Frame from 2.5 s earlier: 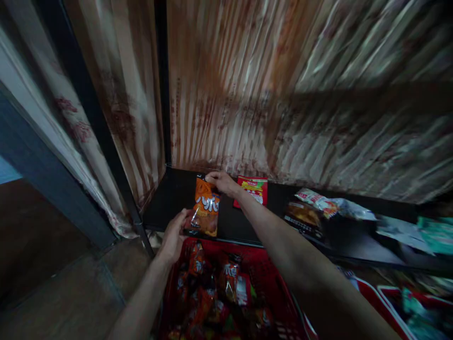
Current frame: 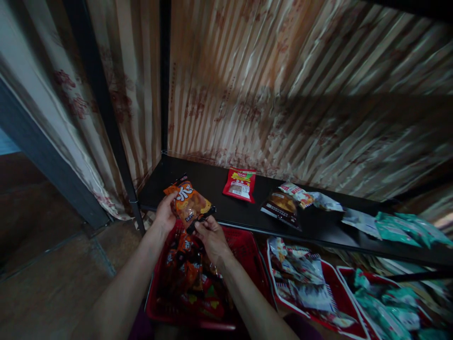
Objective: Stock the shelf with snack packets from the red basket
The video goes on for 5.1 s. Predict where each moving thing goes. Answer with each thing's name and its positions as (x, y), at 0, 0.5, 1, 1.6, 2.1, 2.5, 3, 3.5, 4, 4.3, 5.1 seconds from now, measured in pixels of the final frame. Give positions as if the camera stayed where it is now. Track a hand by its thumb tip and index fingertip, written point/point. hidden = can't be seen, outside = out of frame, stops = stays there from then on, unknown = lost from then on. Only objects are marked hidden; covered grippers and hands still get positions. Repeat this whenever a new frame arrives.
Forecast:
orange and black snack packet: (189, 203) (197, 212) (191, 219) (192, 220) (194, 219) (194, 208) (193, 193) (186, 198) (191, 203) (196, 205) (197, 197)
left hand: (180, 193)/(182, 193) (179, 193)/(175, 188) (178, 192)/(176, 196) (179, 189)/(176, 195) (180, 188)/(177, 192) (169, 191)/(167, 188) (183, 192)/(183, 186) (186, 194)/(186, 189) (188, 202)/(190, 188) (194, 203)/(199, 193) (189, 209)/(191, 192)
right hand: (194, 223)/(197, 219) (208, 230)/(210, 221) (205, 240)/(205, 235) (209, 239)/(208, 239) (212, 234)/(214, 240) (208, 224)/(212, 226) (199, 213)/(201, 214) (191, 225)/(181, 221) (204, 174)/(203, 169) (202, 176)/(202, 177) (212, 165)/(211, 167)

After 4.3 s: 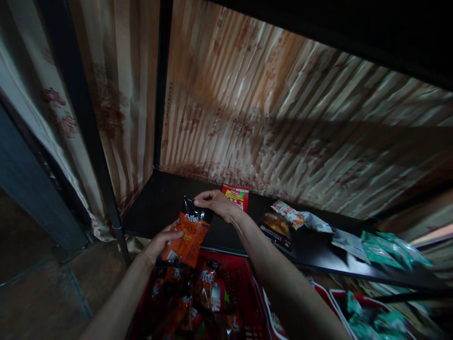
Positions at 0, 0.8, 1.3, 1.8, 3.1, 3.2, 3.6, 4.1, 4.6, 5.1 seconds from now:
orange and black snack packet: (188, 235) (189, 225) (185, 214) (183, 213) (190, 199) (185, 200) (178, 170) (168, 171) (168, 171) (170, 167)
left hand: (185, 234)/(191, 219) (180, 240)/(182, 219) (183, 227)/(181, 215) (178, 219)/(179, 215) (183, 223)/(181, 206) (176, 220)/(172, 206) (164, 183)/(168, 175) (158, 179)/(161, 173) (158, 181)/(160, 173) (162, 178)/(164, 171)
right hand: (195, 202)/(195, 203) (205, 188)/(204, 189) (191, 221)/(195, 205) (196, 227)/(201, 211) (193, 210)/(189, 210) (189, 211)/(187, 209) (178, 182)/(179, 179) (173, 181)/(174, 175) (173, 180)/(172, 173) (171, 176)/(174, 170)

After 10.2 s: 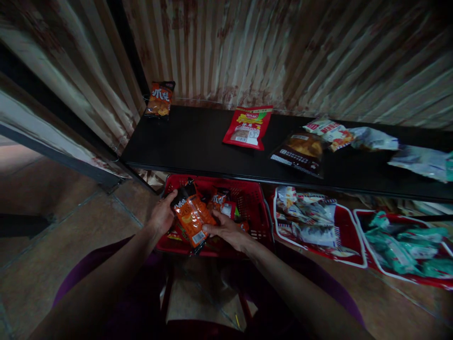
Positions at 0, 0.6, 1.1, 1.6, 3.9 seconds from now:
right hand: (202, 227)/(201, 215) (210, 228)/(207, 214) (217, 216)/(216, 210) (217, 211)/(219, 212) (201, 248)/(203, 204)

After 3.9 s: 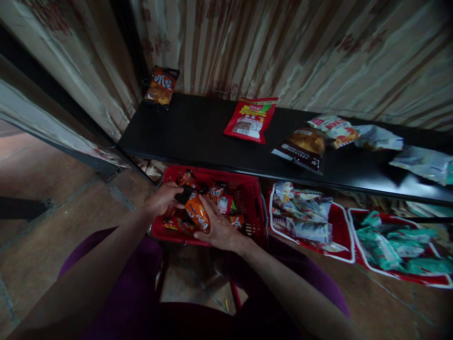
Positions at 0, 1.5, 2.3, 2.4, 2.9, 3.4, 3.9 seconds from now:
orange and black snack packet: (196, 210) (186, 206) (193, 201) (199, 202) (193, 199) (182, 197) (182, 203)
right hand: (196, 237)/(200, 195) (197, 219)/(194, 207) (204, 222)/(201, 198) (207, 221)/(204, 197) (206, 214)/(204, 196) (195, 217)/(197, 209) (193, 219)/(197, 213)

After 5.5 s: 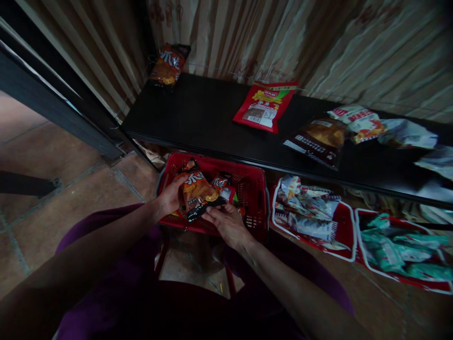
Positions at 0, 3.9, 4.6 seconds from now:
orange and black snack packet: (197, 193) (157, 56) (158, 59)
right hand: (206, 208)/(215, 208) (168, 43)/(170, 50) (166, 42)/(171, 47)

